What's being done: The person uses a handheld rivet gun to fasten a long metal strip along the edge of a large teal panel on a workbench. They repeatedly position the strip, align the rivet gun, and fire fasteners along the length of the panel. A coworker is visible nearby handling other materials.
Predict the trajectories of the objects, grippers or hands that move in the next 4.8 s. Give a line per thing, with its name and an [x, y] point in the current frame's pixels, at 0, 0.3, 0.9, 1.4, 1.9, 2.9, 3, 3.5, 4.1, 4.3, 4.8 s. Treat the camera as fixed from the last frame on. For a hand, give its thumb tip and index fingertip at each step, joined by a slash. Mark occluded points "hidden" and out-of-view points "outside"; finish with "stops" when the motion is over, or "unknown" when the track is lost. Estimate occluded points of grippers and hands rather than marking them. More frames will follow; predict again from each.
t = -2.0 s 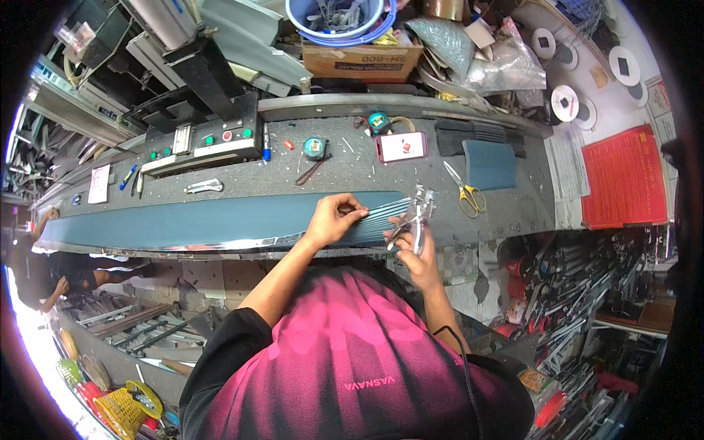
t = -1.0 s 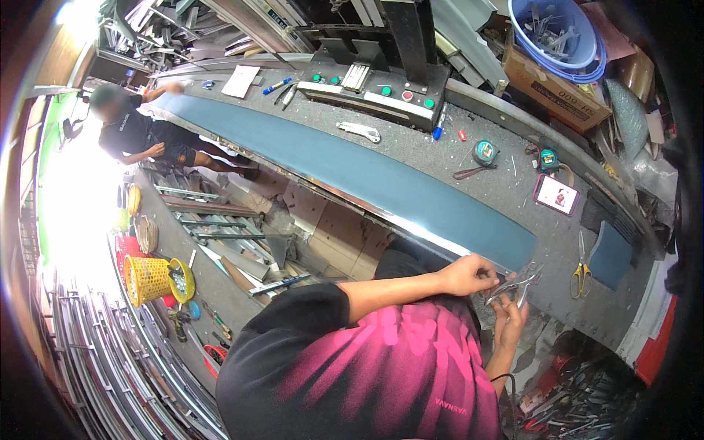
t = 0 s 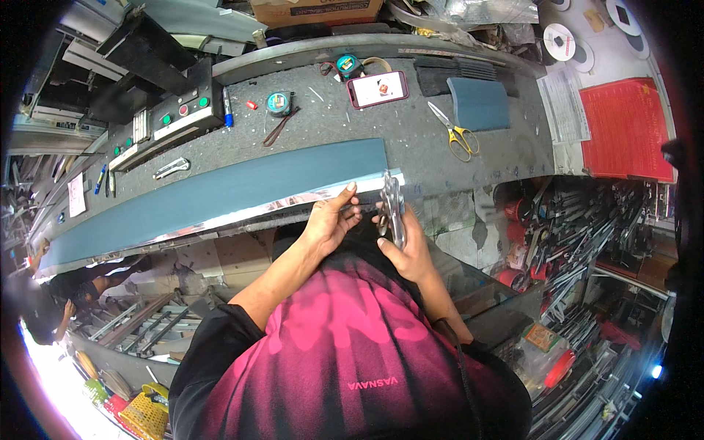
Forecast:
silver handheld rivet gun (punch pliers): [393, 205] [388, 217] [375, 212] [371, 212] [371, 213] [405, 204] [412, 208] [477, 176] [388, 179] [374, 182] [376, 183]
long teal pleated panel with shiny metal edge strip: [220, 196] [218, 197] [222, 196] [226, 193] [224, 194] [176, 212] [173, 211] [172, 210] [196, 206] [182, 210] [176, 211]
left hand: [350, 186]/[351, 193] [350, 180]/[351, 188] [353, 191]/[352, 181] [351, 191]/[346, 176] [350, 191]/[350, 182] [363, 176]/[365, 175] [364, 173]/[367, 179] [351, 174]/[368, 178] [287, 211]/[299, 211] [275, 222]/[286, 220] [215, 228]/[221, 228]
right hand: [383, 240]/[385, 206] [375, 247]/[386, 220] [365, 233]/[380, 202] [363, 232]/[375, 204] [362, 227]/[373, 213] [404, 233]/[405, 215] [409, 237]/[408, 218] [456, 175]/[456, 171] [369, 204]/[370, 187] [360, 207]/[362, 192] [361, 204]/[366, 193]

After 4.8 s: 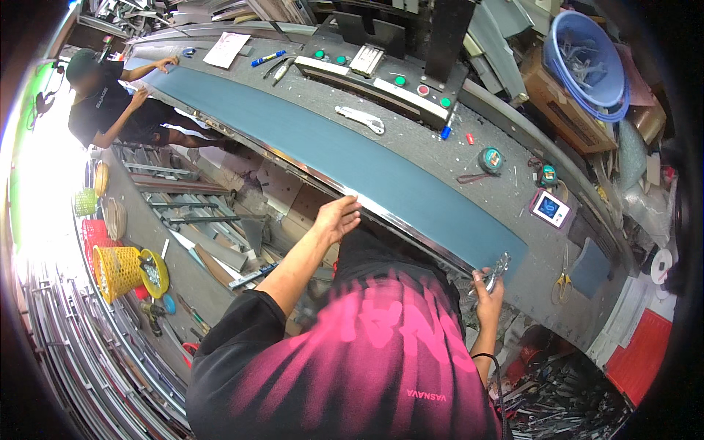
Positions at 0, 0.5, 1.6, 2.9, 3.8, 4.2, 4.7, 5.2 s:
silver handheld rivet gun (punch pliers): [497, 271] [477, 273] [375, 261] [328, 217] [314, 195] [314, 193] stops
long teal pleated panel with shiny metal edge strip: [330, 152] [297, 136] [323, 145] [308, 142] [296, 134] [294, 131] [292, 130] [298, 133]
left hand: [353, 196]/[355, 198] [308, 168]/[307, 174] [311, 165]/[308, 167] [312, 165]/[311, 171] [308, 164]/[309, 172] [304, 164]/[310, 171] stops
right hand: [477, 277]/[484, 270] [459, 257]/[482, 257] [354, 253]/[367, 256] [309, 228]/[329, 223] [296, 204]/[305, 206] [297, 201]/[309, 202] stops

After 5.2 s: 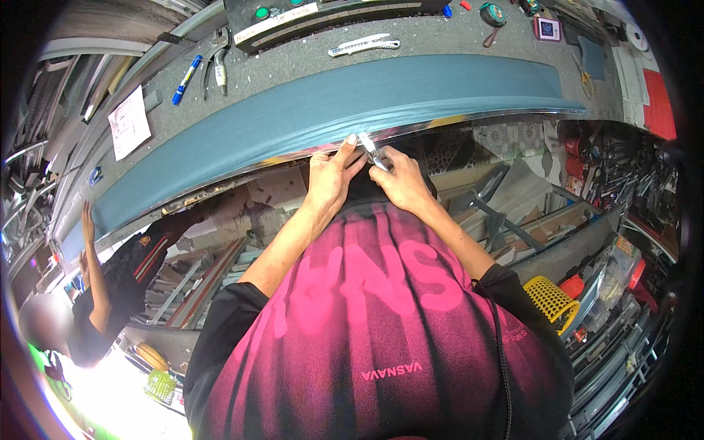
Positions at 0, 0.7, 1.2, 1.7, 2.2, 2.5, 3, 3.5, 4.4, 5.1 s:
silver handheld rivet gun (punch pliers): [373, 153] [373, 153] [375, 154] [381, 156] [459, 166] hidden hidden hidden hidden hidden
long teal pleated panel with shiny metal edge strip: [313, 110] [314, 111] [316, 112] [304, 119] [247, 134] [250, 128] [247, 125] [220, 147] [177, 150] [145, 177]
left hand: [353, 139]/[357, 134] [352, 139]/[356, 133] [353, 139]/[355, 134] [354, 138]/[358, 137] [353, 129]/[365, 139] [317, 133]/[329, 141] [236, 157]/[245, 165] [175, 190]/[184, 192] [171, 183]/[184, 184] [165, 214]/[167, 211]
right hand: [371, 169]/[375, 163] [370, 168]/[378, 164] [372, 170]/[381, 167] [390, 183]/[384, 169] [451, 183]/[454, 162] [455, 185]/[460, 173] [464, 172]/[468, 161] [332, 180]/[343, 157] [207, 172]/[209, 151] [194, 185]/[195, 167]

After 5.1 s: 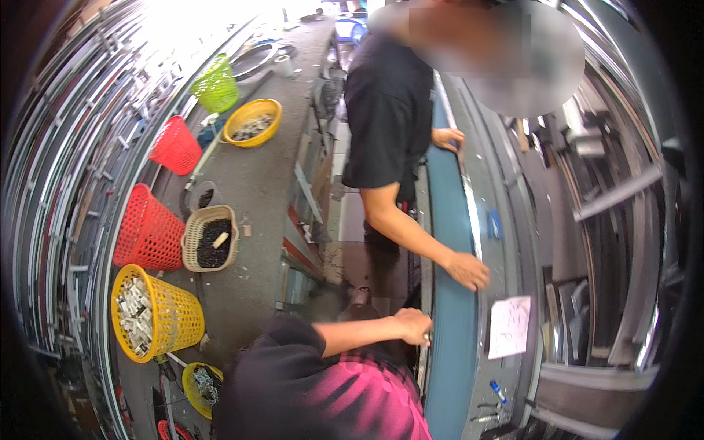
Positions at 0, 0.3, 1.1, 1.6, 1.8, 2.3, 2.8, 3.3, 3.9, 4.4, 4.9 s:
silver handheld rivet gun (punch pliers): hidden [438, 350] [378, 309] [377, 314] [372, 313] [382, 301] [403, 332] [464, 358] [474, 365] [464, 368] [452, 377]
long teal pleated panel with shiny metal edge strip: [453, 275] [434, 314] stops
left hand: [426, 346]/[423, 334] [319, 227]/[362, 180] [240, 60]/[233, 58] [240, 59]/[231, 53] [214, 29]/[214, 32] [442, 318]/[438, 314] [415, 303]/[409, 301] [458, 311]/[462, 305] [453, 322]/[461, 316] [417, 310]/[409, 307] [433, 312]/[424, 310]
right hand: [430, 380]/[439, 369] [429, 373]/[435, 359] [385, 323]/[388, 318] [377, 331]/[382, 326] [371, 321]/[374, 318] [371, 311]/[380, 311] [396, 348]/[401, 337] [451, 370]/[464, 360] [467, 379]/[479, 372] [456, 382]/[470, 373] [441, 392]/[457, 382]

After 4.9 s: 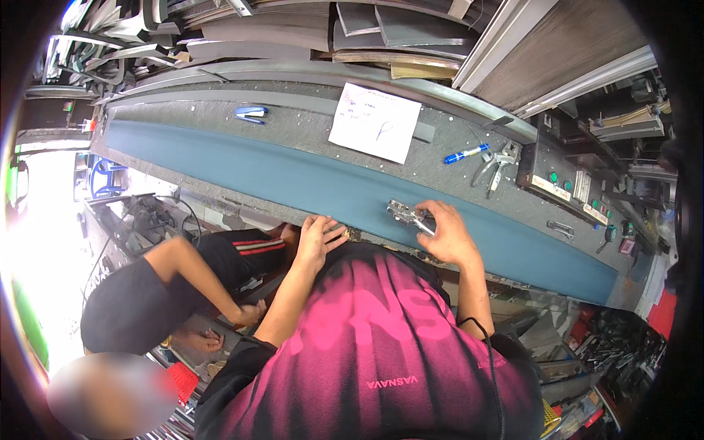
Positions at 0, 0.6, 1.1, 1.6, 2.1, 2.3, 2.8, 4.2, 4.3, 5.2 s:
silver handheld rivet gun (punch pliers): [409, 216] [438, 177] [437, 183] [440, 191] [441, 191] [440, 192] [442, 191] [443, 188] [443, 188] [438, 183]
long teal pleated panel with shiny metal edge strip: [347, 192] [360, 203] [357, 211] [352, 213] [351, 209] [351, 208] [352, 209] [357, 207] stops
left hand: [324, 214]/[326, 216] [334, 174]/[334, 158] [323, 194]/[330, 168] [321, 196]/[324, 173] [320, 193]/[319, 172] [324, 190]/[323, 168] [328, 184]/[328, 172] [331, 178]/[330, 169] stops
right hand: [422, 235]/[420, 210] [451, 195]/[450, 170] [449, 200]/[449, 176] [449, 206]/[451, 186] [450, 206]/[450, 189] [450, 208]/[452, 190] [450, 205]/[455, 184] [451, 206]/[455, 185] [451, 207]/[455, 186] [446, 198]/[448, 181]

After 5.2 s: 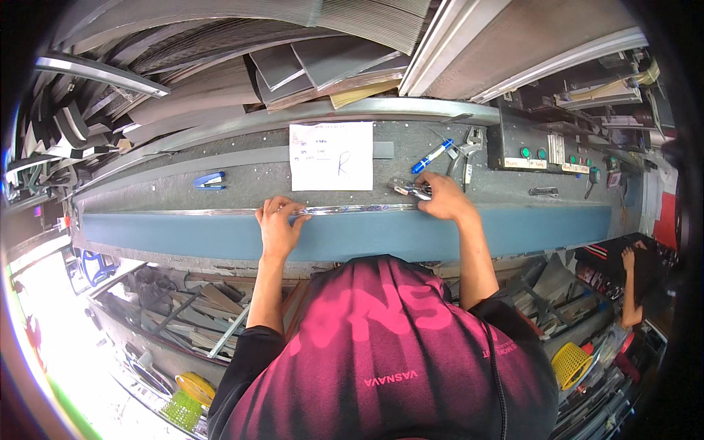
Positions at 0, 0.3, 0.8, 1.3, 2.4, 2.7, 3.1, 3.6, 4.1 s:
silver handheld rivet gun (punch pliers): [411, 189] [409, 187] [418, 184] [417, 186] [422, 163] [423, 155] [423, 152] [421, 154] [422, 159]
long teal pleated panel with shiny metal edge strip: [341, 232] [342, 232] [301, 240] [302, 238] [296, 221] [293, 214] [289, 217] [287, 216] [304, 221]
left hand: [307, 217]/[301, 209] [306, 217]/[301, 208] [312, 217]/[307, 208] [312, 219]/[307, 216] [312, 248]/[318, 203] [313, 241]/[320, 200] [311, 244]/[323, 207] [311, 238]/[313, 225] [315, 240]/[307, 231]
right hand: [423, 203]/[421, 183] [421, 201]/[420, 182] [425, 198]/[425, 177] [428, 199]/[426, 180] [429, 180]/[429, 158] [431, 173]/[429, 152] stops

